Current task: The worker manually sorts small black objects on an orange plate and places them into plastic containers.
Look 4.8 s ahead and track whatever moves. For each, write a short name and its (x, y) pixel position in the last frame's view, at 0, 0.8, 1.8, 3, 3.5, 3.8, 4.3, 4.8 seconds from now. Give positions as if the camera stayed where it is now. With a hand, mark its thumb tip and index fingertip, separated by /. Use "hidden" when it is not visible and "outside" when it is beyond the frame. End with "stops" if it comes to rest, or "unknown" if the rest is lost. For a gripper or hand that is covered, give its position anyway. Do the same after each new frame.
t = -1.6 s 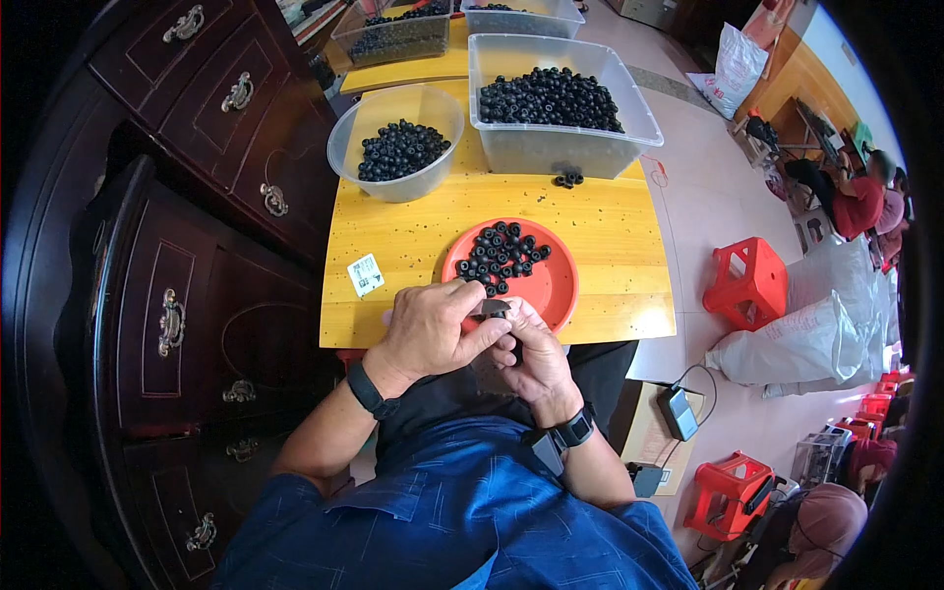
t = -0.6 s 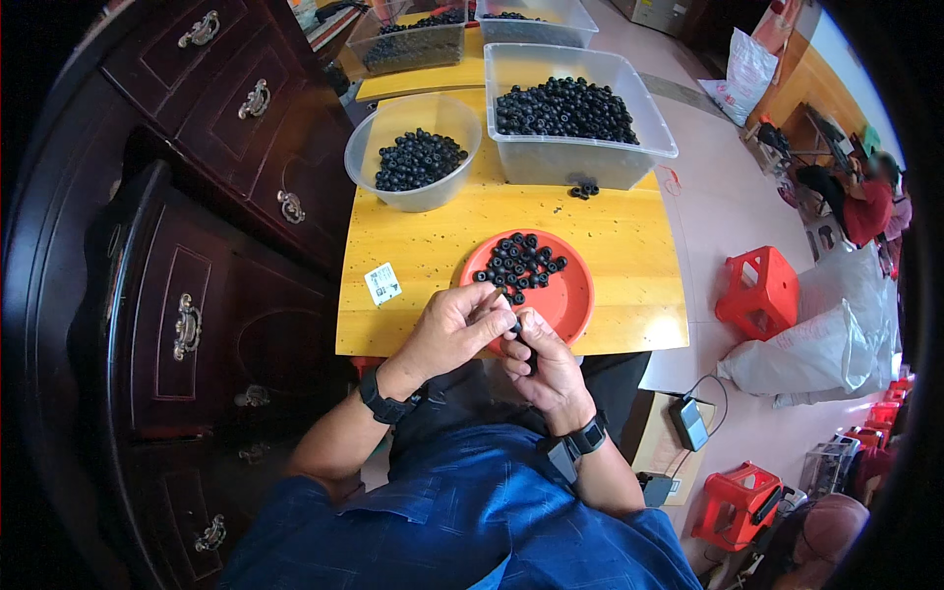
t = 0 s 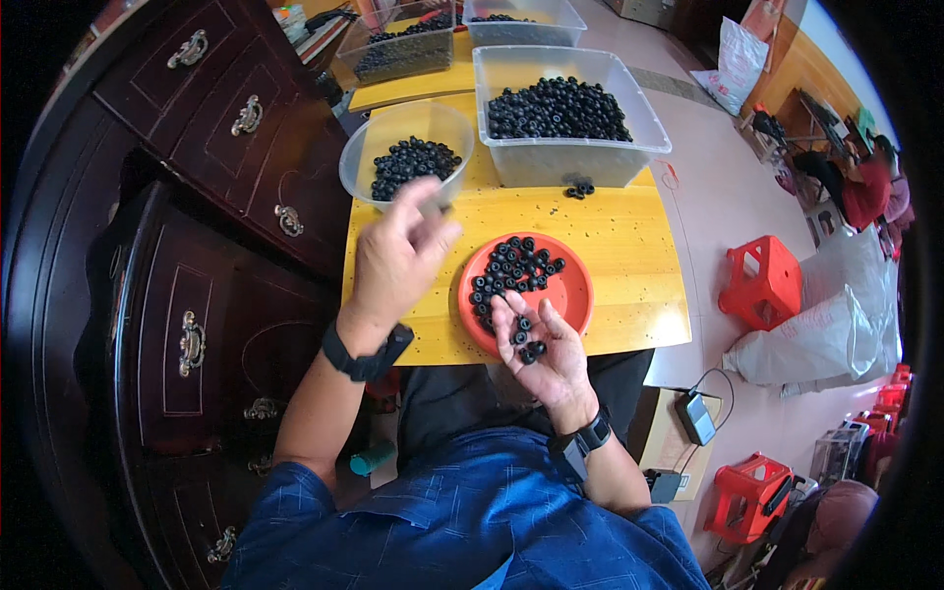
small knife with pale handle: (489, 325) (495, 344) (478, 335) (484, 322) (491, 321) (501, 319) hidden hidden
black plastic ring: (524, 323) (514, 330) (509, 322) (507, 326) (508, 327) (499, 322) (483, 313) (468, 305)
handful of black rings: (529, 348) (526, 348) (525, 359) (528, 357) (529, 359) (519, 358) (503, 356) (488, 355)
left hand: (455, 229)/(441, 197) (501, 340)/(500, 326) (496, 329)/(500, 314) (512, 336)/(488, 317) (521, 339)/(487, 324) (523, 333)/(494, 324) (474, 317)/(469, 318) (475, 318)/(469, 311)
right hand: (548, 299)/(513, 294) (541, 298)/(505, 288) (526, 309)/(507, 317) (525, 313)/(517, 318) (524, 315)/(520, 322) (528, 313)/(527, 320) (492, 308)/(492, 320) (484, 300)/(484, 316)

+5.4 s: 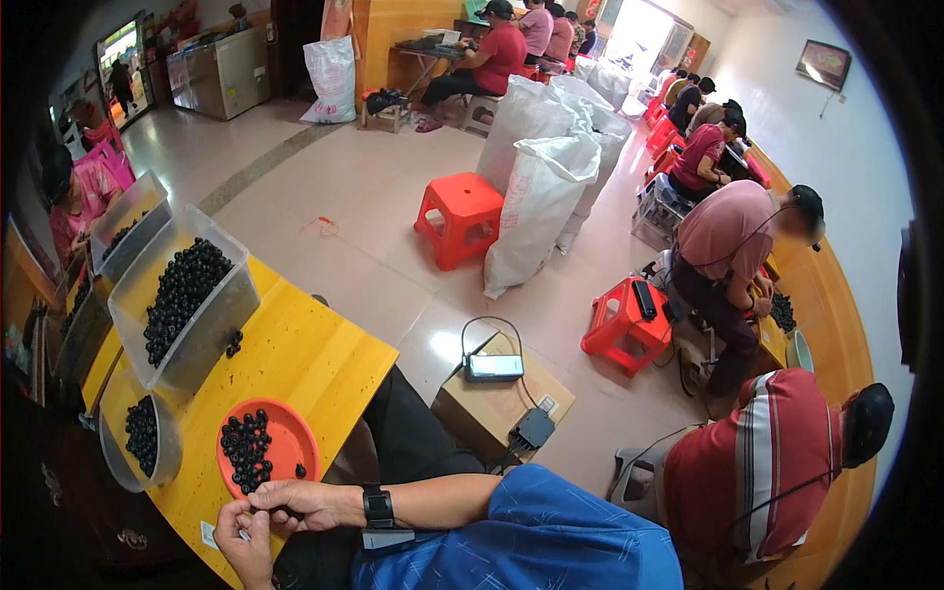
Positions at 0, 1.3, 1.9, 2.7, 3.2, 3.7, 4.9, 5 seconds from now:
small knife with pale handle: hidden hidden hidden (262, 549) (257, 546) hidden hidden (249, 491)
black plastic ring: (248, 503) hidden hidden (247, 509) hidden hidden (263, 484) (263, 483)
handful of black rings: (295, 513) (277, 490) (285, 513) (290, 516) hidden hidden (294, 490) (293, 490)
left hand: (260, 512)/(249, 508) (267, 495)/(258, 482) (246, 509)/(242, 504) (235, 514)/(235, 509) (233, 509)/(233, 505) (240, 501)/(235, 489) unknown
right hand: (251, 490)/(262, 499) (256, 462)/(245, 472) (245, 488)/(238, 499) (239, 488)/(248, 502) (238, 494)/(246, 500) (259, 465)/(262, 474) stops

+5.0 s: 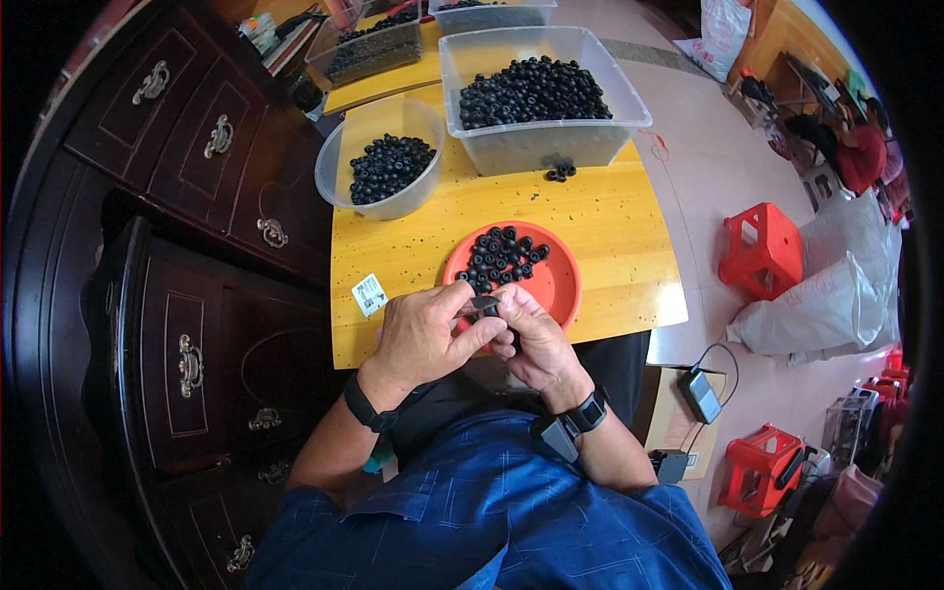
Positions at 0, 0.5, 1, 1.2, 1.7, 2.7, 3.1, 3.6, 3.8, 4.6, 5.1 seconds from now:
black plastic ring: (491, 310) (495, 308) (487, 295) (486, 293) (416, 211) hidden hidden hidden hidden hidden hidden
black plastic ring: hidden hidden hidden hidden (509, 329) (490, 309) (499, 299) (494, 300) (494, 301) (495, 297) (483, 297)
black plastic ring: hidden hidden hidden hidden (520, 320) (520, 342) stops
left hand: (502, 323)/(469, 312) (494, 322)/(468, 318) (485, 307)/(478, 300) (489, 307)/(488, 297) (434, 235)/(419, 210) (486, 322)/(492, 300) (479, 300)/(484, 287) (501, 315)/(469, 302) (504, 316)/(470, 304) (500, 313)/(473, 310) (491, 302)/(492, 289)
right hand: (506, 291)/(500, 304) (506, 290)/(499, 300) (506, 286)/(499, 299) (503, 290)/(497, 300) (523, 272)/(492, 274) (505, 300)/(486, 303) (515, 293)/(501, 291) stops

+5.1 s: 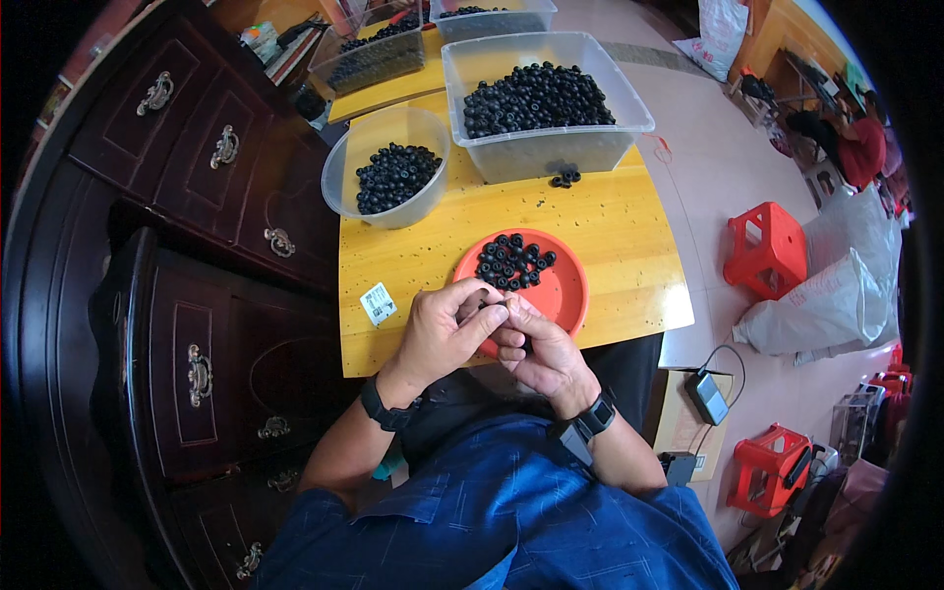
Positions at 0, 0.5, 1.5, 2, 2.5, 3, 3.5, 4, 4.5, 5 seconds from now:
small knife with pale handle: hidden hidden (464, 325) (464, 318) (477, 309) (483, 315) (475, 318) (461, 316) (451, 314) (454, 307)
black plastic ring: (527, 345) (523, 341) (499, 318) (503, 308) (496, 312) (494, 314) (492, 314) (379, 172) hidden hidden
left hand: (499, 311)/(500, 297) (429, 222)/(414, 197) (497, 324)/(504, 306) (491, 312)/(484, 311) (506, 326)/(474, 310) (504, 325)/(474, 321) (495, 324)/(491, 301) (395, 190)/(382, 187) (467, 320)/(454, 308) (468, 316)/(457, 316)
right hand: (517, 299)/(512, 303) (531, 286)/(497, 288) (515, 306)/(500, 300) (517, 300)/(507, 301) (513, 302)/(509, 306) (512, 303)/(509, 308) (509, 305)/(503, 307) (552, 288)/(556, 268) (533, 289)/(537, 249) (517, 330)/(521, 299)

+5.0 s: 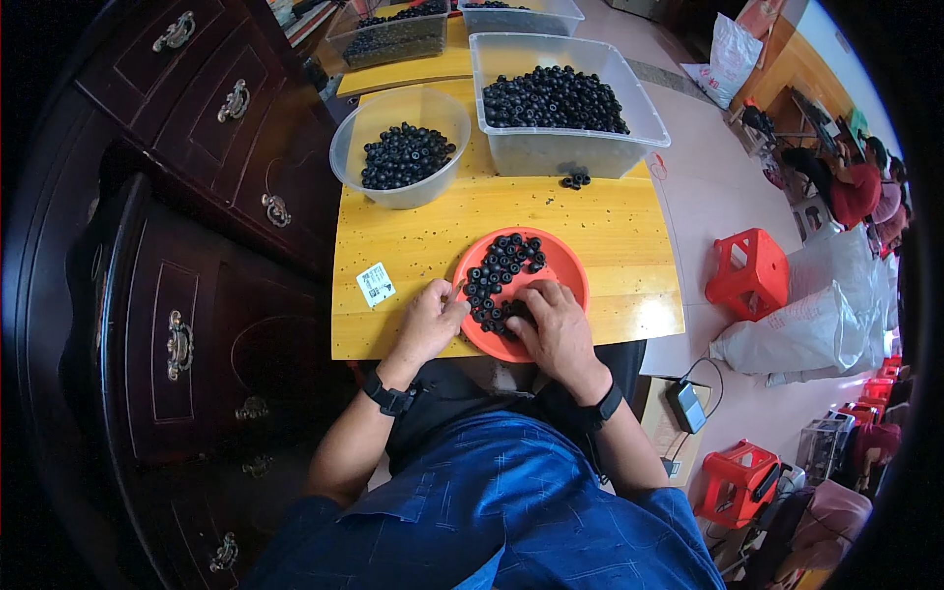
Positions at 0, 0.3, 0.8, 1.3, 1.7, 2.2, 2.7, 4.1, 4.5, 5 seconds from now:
small knife with pale handle: (450, 295) (451, 288) (443, 288) (445, 296) (440, 301) (437, 306) (438, 300) (427, 312) stops
handful of black rings: (516, 311) (508, 319) (515, 333) (521, 312) (529, 307) (538, 299) (548, 292) (620, 223) stops
left hand: (464, 306)/(452, 304) (463, 299)/(451, 303) (459, 290)/(451, 293) (464, 294)/(454, 298) (462, 296)/(452, 302) (458, 299)/(450, 303) (458, 299)/(447, 303) (525, 336)/(517, 330) (685, 498)/(702, 463) (689, 541)/(694, 506)
right hand: (516, 323)/(523, 293) (497, 346)/(506, 309) (497, 332)/(517, 321) (502, 310)/(528, 307) (501, 337)/(520, 327) (494, 329)/(512, 319) (523, 290)/(533, 290) (606, 218)/(611, 219) (613, 220)/(618, 222) (613, 219)/(619, 225)

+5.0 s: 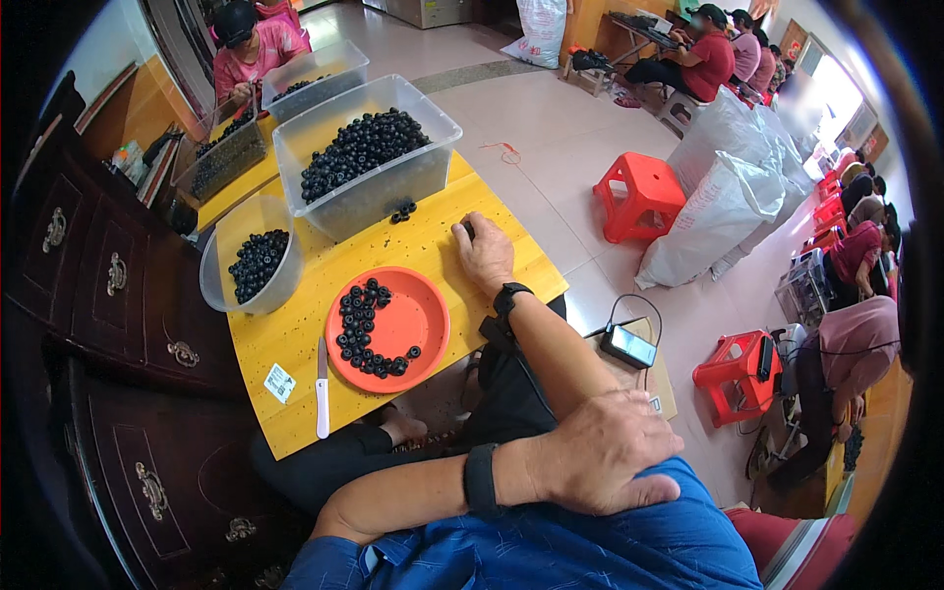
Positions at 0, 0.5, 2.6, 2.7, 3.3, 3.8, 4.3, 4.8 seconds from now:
small knife with pale handle: (323, 388) (323, 388) (312, 372) (310, 369) (314, 375) (367, 371) (369, 375) (359, 380)
handful of black rings: (468, 230) (471, 231) (457, 308) (441, 318) (424, 316) (403, 365) (404, 368) hidden
left hand: (666, 479)/(658, 441) (579, 324)/(566, 326) (316, 377)/(312, 384) (313, 377)/(310, 384) (330, 386)/(333, 386) (389, 378)/(377, 363) (383, 378)/(371, 377) (381, 388)/(366, 393)
right hand: (455, 227)/(466, 228) (458, 227)/(469, 229) (443, 271)/(432, 281) (421, 291)/(419, 295) (412, 281)/(392, 297) (393, 321)/(360, 328) (390, 332)/(369, 338) (381, 365)/(379, 378)

